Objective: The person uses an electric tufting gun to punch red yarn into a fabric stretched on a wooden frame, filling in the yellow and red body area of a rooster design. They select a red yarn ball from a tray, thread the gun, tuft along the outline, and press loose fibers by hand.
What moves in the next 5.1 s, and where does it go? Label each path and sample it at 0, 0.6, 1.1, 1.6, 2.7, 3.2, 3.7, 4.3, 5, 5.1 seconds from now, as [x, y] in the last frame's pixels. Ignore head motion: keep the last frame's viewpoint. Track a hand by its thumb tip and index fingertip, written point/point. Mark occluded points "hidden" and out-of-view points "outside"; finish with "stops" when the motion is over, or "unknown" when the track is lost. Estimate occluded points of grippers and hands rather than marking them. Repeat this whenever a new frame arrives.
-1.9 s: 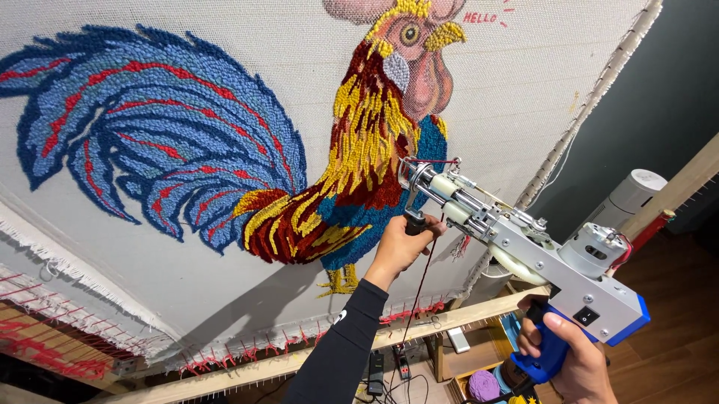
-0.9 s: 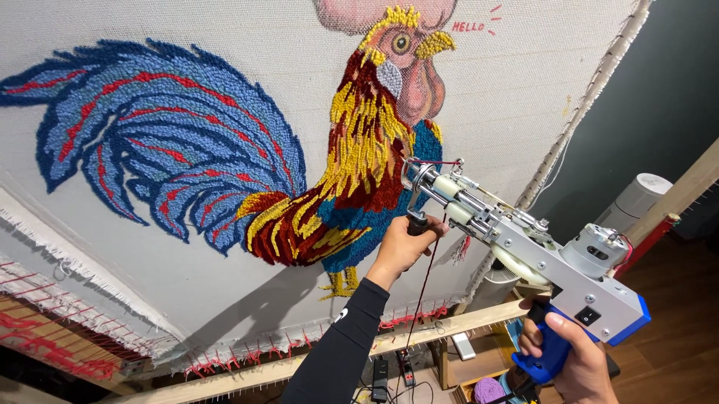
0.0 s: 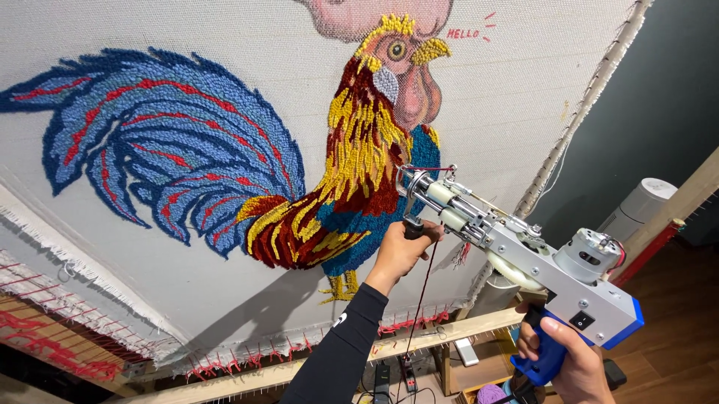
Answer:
white and blue tufting gun: [534, 266] [536, 265] [543, 263] [547, 263] [550, 307] [559, 306] [556, 308] stops
left hand: [435, 233]/[441, 232] [442, 234]/[442, 233] [447, 234]/[445, 234] [446, 232]/[450, 233] [448, 273]/[445, 275] [458, 274]/[451, 278] [453, 274]/[448, 278] [448, 274]/[447, 278] stops
right hand: [549, 322]/[531, 306] [552, 321]/[538, 304] [560, 319]/[533, 308] [581, 319]/[543, 303] [623, 368]/[559, 350] [624, 364]/[559, 347] [620, 368]/[558, 346] [618, 366]/[552, 348] [615, 366]/[545, 348] [618, 368]/[547, 349]

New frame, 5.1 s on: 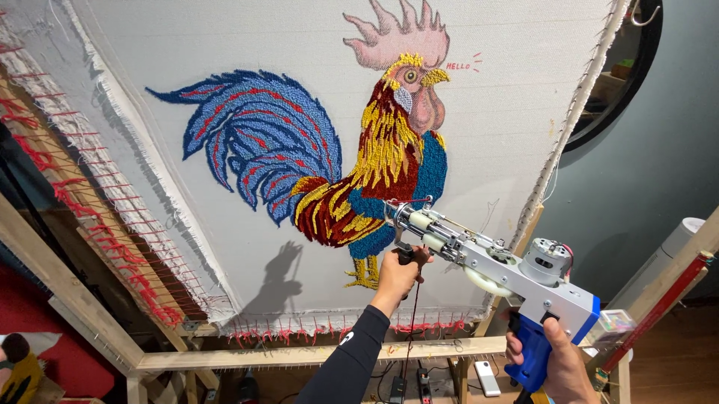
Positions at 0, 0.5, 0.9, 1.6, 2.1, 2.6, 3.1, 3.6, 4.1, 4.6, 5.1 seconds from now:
white and blue tufting gun: [508, 277] [512, 272] [495, 273] [484, 271] [485, 272] [485, 272] [484, 277] [477, 277] [462, 277] [465, 281] [444, 274]
left hand: [426, 250]/[428, 254] [431, 244]/[436, 247] [420, 240]/[426, 244] [413, 239]/[418, 245] [414, 238]/[419, 245] [413, 239]/[419, 246] [415, 248]/[422, 252] [409, 249]/[415, 254] [397, 253]/[404, 258] [393, 261]/[399, 264] [381, 257]/[386, 261]
right hand: [549, 319]/[507, 317] [557, 321]/[524, 310] [530, 323]/[500, 314] [510, 320]/[503, 299] [509, 317]/[501, 299] [512, 322]/[490, 313] [511, 322]/[500, 310] [504, 322]/[493, 309] [488, 320]/[477, 306] [497, 327]/[479, 311] [460, 320]/[452, 307]

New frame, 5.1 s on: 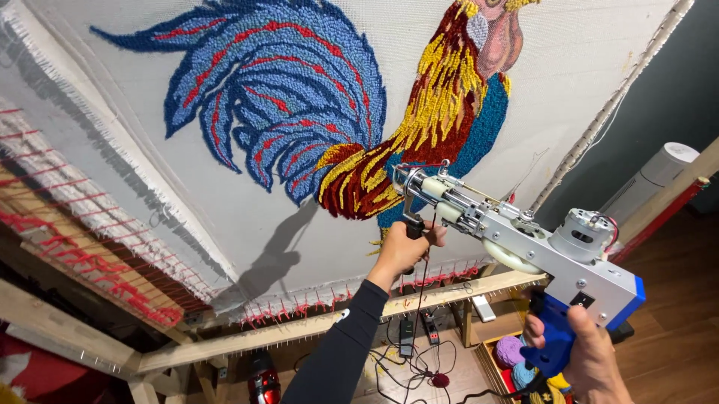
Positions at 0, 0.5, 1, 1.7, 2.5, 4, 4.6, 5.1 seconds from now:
white and blue tufting gun: [530, 249] [485, 234] [485, 231] [465, 215] [446, 206] [449, 206] [475, 224] [529, 247]
left hand: [440, 229]/[440, 232] [404, 216]/[399, 219] [402, 215]/[395, 219] [395, 203]/[390, 207] [374, 178]/[359, 186] [383, 176]/[371, 185] [411, 191]/[413, 182] [446, 204]/[445, 216]
right hand: [575, 309]/[538, 285] [501, 283]/[471, 281] [499, 280]/[469, 280] [462, 258]/[441, 260] [425, 242]/[415, 248] [429, 248]/[417, 255] [453, 273]/[445, 263] [521, 312]/[506, 294]

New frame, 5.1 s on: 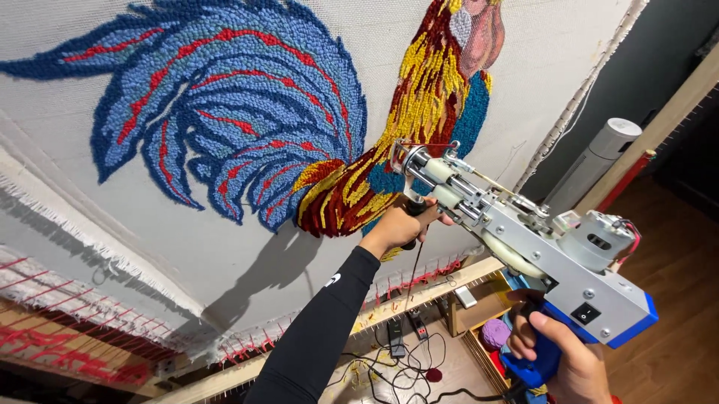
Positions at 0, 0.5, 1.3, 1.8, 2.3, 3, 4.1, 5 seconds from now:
white and blue tufting gun: [532, 246] [425, 249] [385, 273] [385, 279] [378, 285] [376, 290] [376, 296] [380, 300]
left hand: [438, 208]/[438, 220] [355, 239]/[350, 234] [323, 253]/[321, 250] [321, 252]/[321, 249] [316, 254]/[317, 249] [317, 262]/[317, 250] [315, 263]/[315, 248] [316, 268]/[313, 258]
right hand: [538, 318]/[516, 298] [546, 217]/[481, 208] [386, 159]/[388, 152] [374, 144]/[379, 143] [377, 148]/[385, 151] [377, 147]/[383, 150] [380, 150]/[387, 154] [388, 157]/[393, 159]

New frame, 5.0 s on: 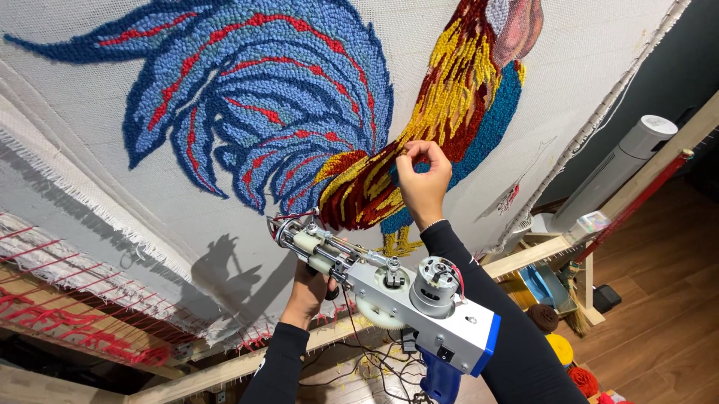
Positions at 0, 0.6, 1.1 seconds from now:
right hand: [407, 153]/[411, 155] [411, 139]/[414, 141] [408, 139]/[413, 138]

